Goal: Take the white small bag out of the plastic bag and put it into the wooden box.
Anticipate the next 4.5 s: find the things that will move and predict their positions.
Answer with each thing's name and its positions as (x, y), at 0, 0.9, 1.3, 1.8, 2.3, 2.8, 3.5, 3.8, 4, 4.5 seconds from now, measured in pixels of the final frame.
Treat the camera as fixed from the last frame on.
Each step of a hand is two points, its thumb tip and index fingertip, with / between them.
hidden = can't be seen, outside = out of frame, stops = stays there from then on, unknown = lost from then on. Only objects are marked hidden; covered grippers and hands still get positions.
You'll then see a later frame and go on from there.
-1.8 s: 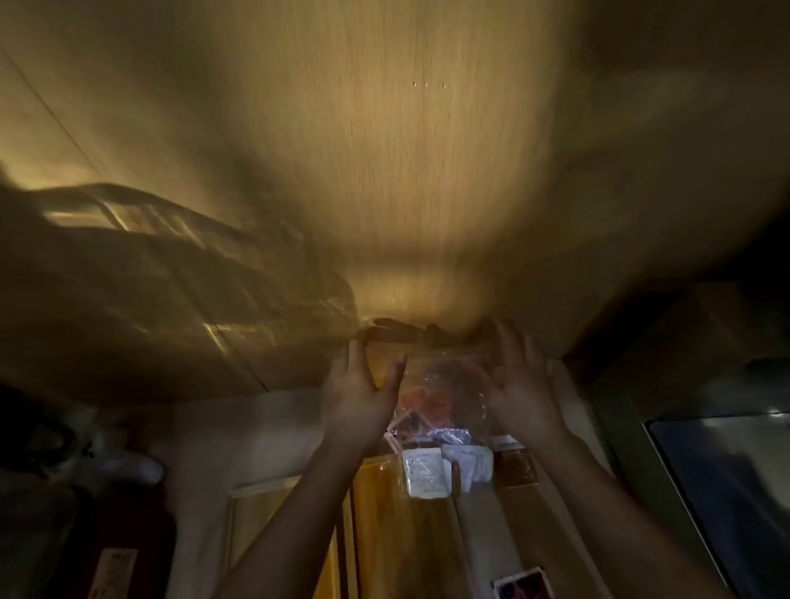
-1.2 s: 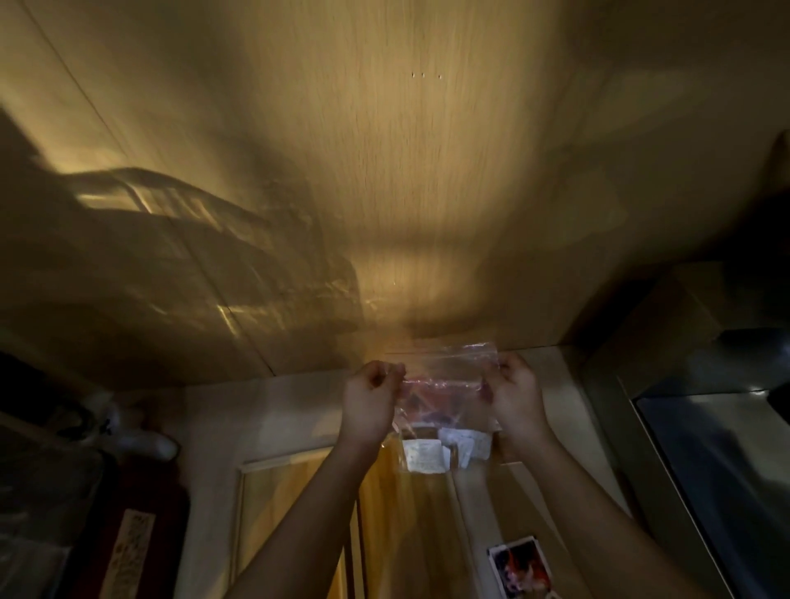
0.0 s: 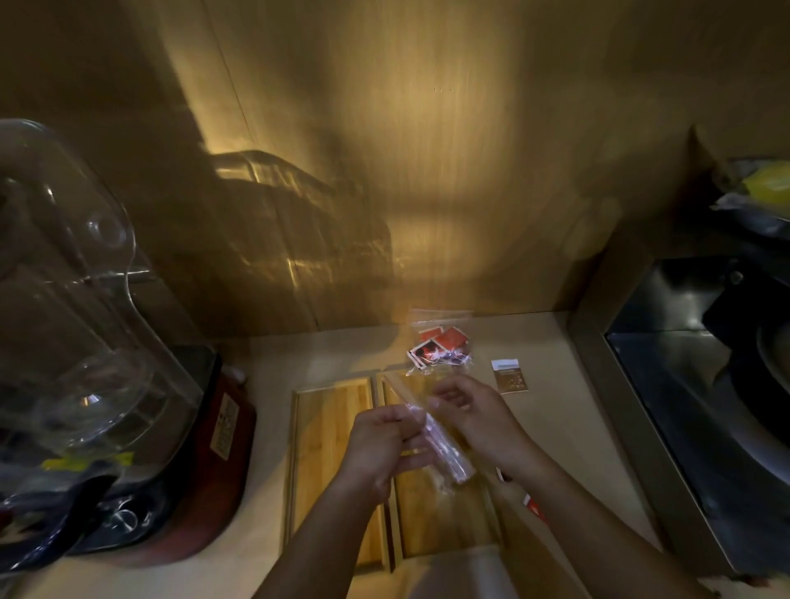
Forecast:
clear zip bag: (432, 445) (439, 460) (434, 452) (425, 446) (419, 449) (432, 465) (427, 483) (425, 468) (420, 466) (434, 448)
bunch of white sachets: (442, 472) (443, 484) (437, 475) hidden hidden hidden (427, 500) (419, 474) (416, 466) (421, 487)
left hand: (423, 417)/(431, 417) (441, 416)/(431, 436) (429, 399)/(424, 420) (443, 433)/(446, 467) (433, 461)/(423, 479) (433, 453)/(422, 478) (422, 454)/(411, 461) (384, 431)/(378, 445) (388, 424)/(371, 419) (441, 516)/(425, 525)
right hand: (429, 398)/(425, 390) (444, 448)/(435, 438) (460, 452)/(458, 466) (440, 452)/(447, 463) (436, 456)/(450, 457) (434, 447)/(449, 460) (437, 445)/(441, 450) (464, 426)/(474, 437) (459, 426)/(471, 445) (458, 437)/(450, 374)

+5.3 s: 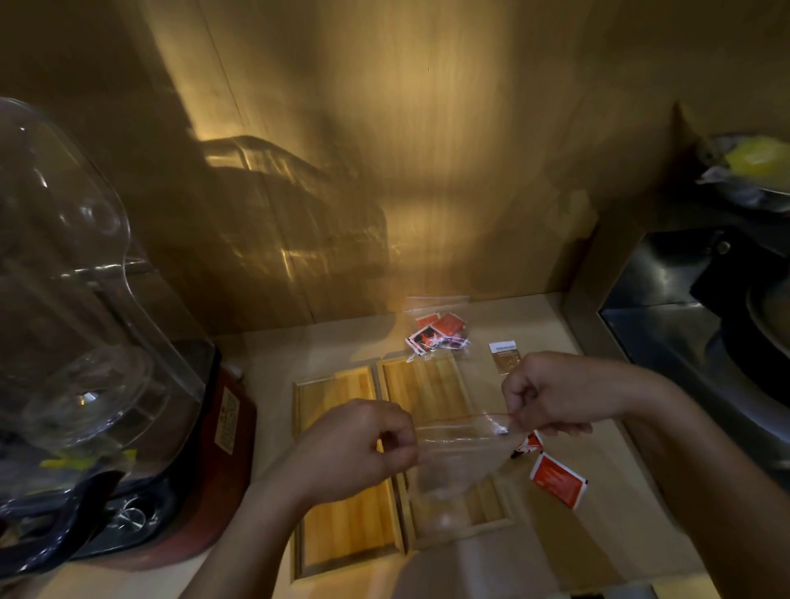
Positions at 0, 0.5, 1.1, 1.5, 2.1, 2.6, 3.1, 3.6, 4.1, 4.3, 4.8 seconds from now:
clear zip bag: (459, 463) (438, 435) (436, 433) (440, 433) (436, 449) (437, 417) (448, 438) (460, 398) (538, 406) (539, 417) (537, 404)
bunch of white sachets: (451, 500) (456, 479) (451, 477) (450, 474) (425, 421) stops
left hand: (429, 449)/(415, 454) (386, 366)/(384, 347) (416, 456)/(399, 462) (430, 495)/(421, 487) (403, 480)/(412, 486) (393, 394)/(396, 405) (394, 397)/(396, 413) (414, 377)/(417, 387) (510, 422)/(506, 412) (529, 459)/(527, 458) (494, 396)/(498, 401)
right hand: (509, 426)/(526, 431) (455, 350)/(457, 356) (483, 455)/(484, 463) (488, 484)/(488, 477) (492, 482)/(489, 486) (476, 408)/(482, 412) (481, 389)/(480, 399) (508, 368)/(510, 379) (572, 426)/(575, 441) (583, 456)/(589, 473) (541, 383)/(547, 387)

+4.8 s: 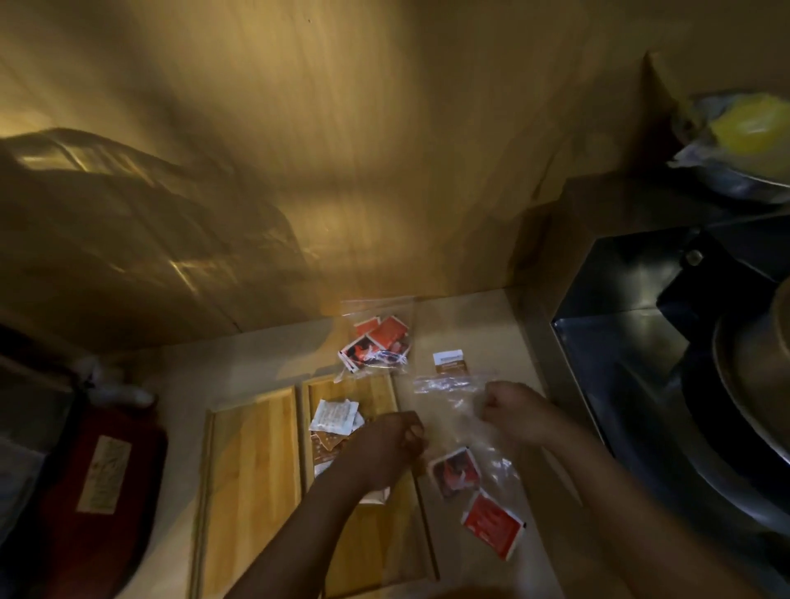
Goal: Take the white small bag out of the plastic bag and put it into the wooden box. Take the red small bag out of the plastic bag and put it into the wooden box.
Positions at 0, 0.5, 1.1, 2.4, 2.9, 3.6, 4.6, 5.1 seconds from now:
clear zip bag: (467, 442) (453, 422) stops
clear zip bag: (377, 336) (378, 336) (366, 335) (243, 470) (187, 515) (202, 516) (207, 507) (217, 510)
bunch of red sachets: (375, 345) (378, 342) (369, 339) (268, 489) (196, 550) (207, 547) (215, 550) (219, 539)
left hand: (417, 435)/(424, 437) (348, 316)/(334, 318) (347, 336)/(343, 326) (203, 464)/(217, 467) (187, 469)/(179, 482) (204, 460)/(186, 492) (202, 491)/(198, 521) (200, 492)/(184, 483)
right hand: (477, 412)/(482, 419) (404, 319)/(405, 322) (384, 324)/(381, 317) (203, 405)/(201, 412) (149, 519)/(159, 503) (210, 490)/(211, 515) (206, 493)/(213, 495) (200, 489)/(217, 492)

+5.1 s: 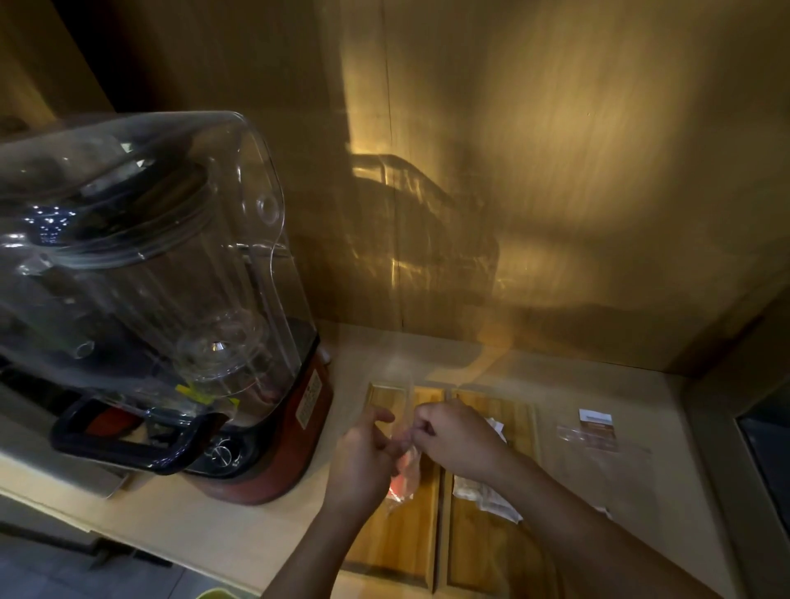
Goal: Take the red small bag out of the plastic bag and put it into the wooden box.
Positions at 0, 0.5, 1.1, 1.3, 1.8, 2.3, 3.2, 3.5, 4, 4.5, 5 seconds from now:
clear zip bag: (405, 455) (412, 464) (410, 453) (424, 446) (407, 459) (386, 471) (395, 461) (398, 460) (387, 456) (387, 448) (384, 446)
bunch of red sachets: (404, 478) (411, 481) (400, 468) (416, 467) (398, 470) (391, 491) (395, 508) (394, 511) (389, 489) (398, 438) (396, 444)
left hand: (405, 433)/(398, 421) (407, 440)/(407, 426) (380, 416)/(352, 407) (456, 460)/(427, 433) (389, 489)/(377, 494) (340, 449)/(337, 460) (362, 456)/(350, 446) (394, 533)/(368, 460) (349, 505)/(358, 500) (353, 480)/(360, 480) (344, 443)/(351, 442)
right hand: (407, 430)/(416, 439) (417, 442)/(412, 437) (442, 418)/(457, 434) (434, 420)/(451, 433) (432, 411)/(431, 413) (420, 432)/(426, 445) (426, 444)/(434, 427) (385, 536)/(410, 468) (421, 503)/(395, 479) (422, 481)/(412, 477) (421, 449)/(407, 448)

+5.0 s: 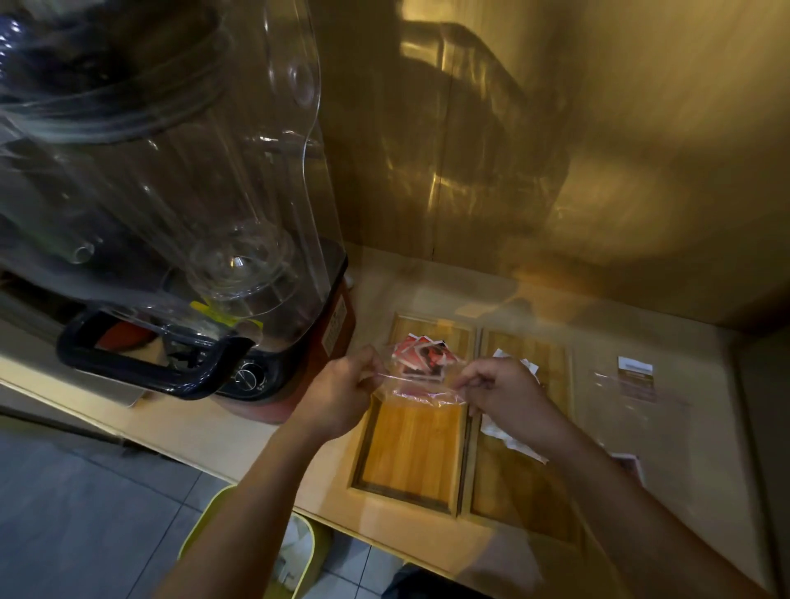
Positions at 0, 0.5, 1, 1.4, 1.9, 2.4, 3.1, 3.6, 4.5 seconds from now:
clear zip bag: (642, 438) (642, 438) (642, 438) (642, 438) (642, 438) (642, 438) (660, 440) (652, 411) (625, 425)
clear zip bag: (420, 383) (422, 388) (443, 389) (652, 390) (645, 440) (627, 432) (648, 462) (648, 420) (626, 436)
red and black sachet: (627, 468) (627, 468) (627, 468) (627, 468) (627, 468) (627, 468) (627, 468) (627, 468) (611, 483)
red sachet: (644, 537) (644, 537) (644, 537) (644, 537) (644, 537) (644, 537) (644, 537) (646, 540) (620, 496)
left hand: (375, 376)/(384, 375) (379, 362)/(383, 367) (409, 340)/(408, 351) (600, 329)/(606, 340) (636, 506)/(636, 503) (630, 487)/(637, 472) (652, 451)/(651, 469) (630, 430)/(639, 432) (614, 440)/(621, 440)
right hand: (460, 389)/(448, 387) (465, 373)/(459, 366) (502, 360)/(495, 359) (716, 373)/(703, 363) (719, 560)/(718, 544) (676, 496)/(685, 505) (701, 466)/(696, 454) (634, 540)/(650, 493) (610, 483)/(597, 446)

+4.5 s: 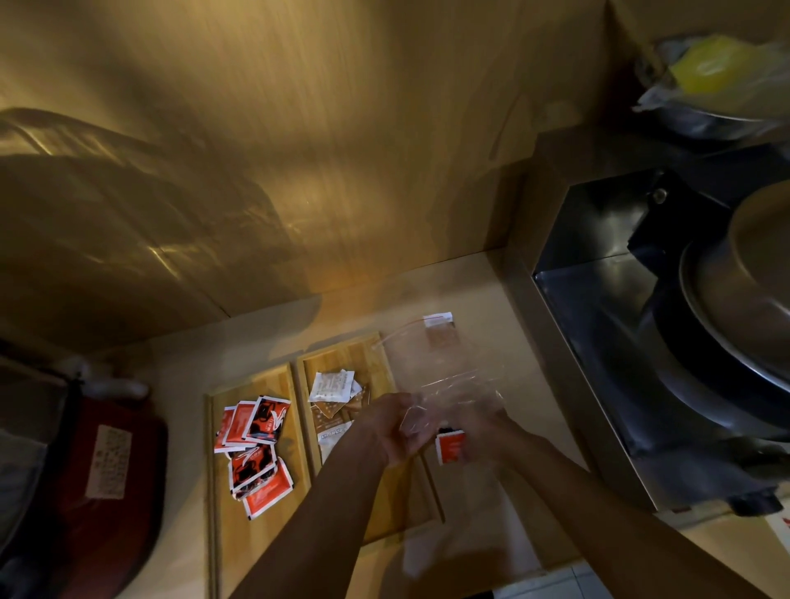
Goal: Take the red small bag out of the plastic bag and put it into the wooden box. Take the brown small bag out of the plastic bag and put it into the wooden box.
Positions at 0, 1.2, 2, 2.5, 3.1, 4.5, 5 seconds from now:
clear zip bag: (442, 380) (462, 392) stops
clear zip bag: (447, 389) (467, 384) stops
red and black sachet: (449, 438) (438, 438) (265, 485) hidden hidden hidden hidden
red sachet: (454, 448) (433, 419) (249, 463) (244, 467) stops
brown sachet with white top: (441, 330) (441, 330) (441, 330) (441, 330) (441, 327) (444, 332) (349, 354)
left hand: (424, 407)/(431, 403) (421, 420)/(422, 423) (236, 477)/(246, 489) (287, 401)/(282, 403) (428, 316)/(422, 300) (439, 333)/(434, 332) (341, 356)/(340, 363)
right hand: (443, 442)/(429, 413) (424, 426)/(434, 413) (423, 425)/(427, 388) (428, 419)/(439, 407) (428, 426)/(435, 401) (432, 429)/(442, 398) (437, 427)/(446, 406)

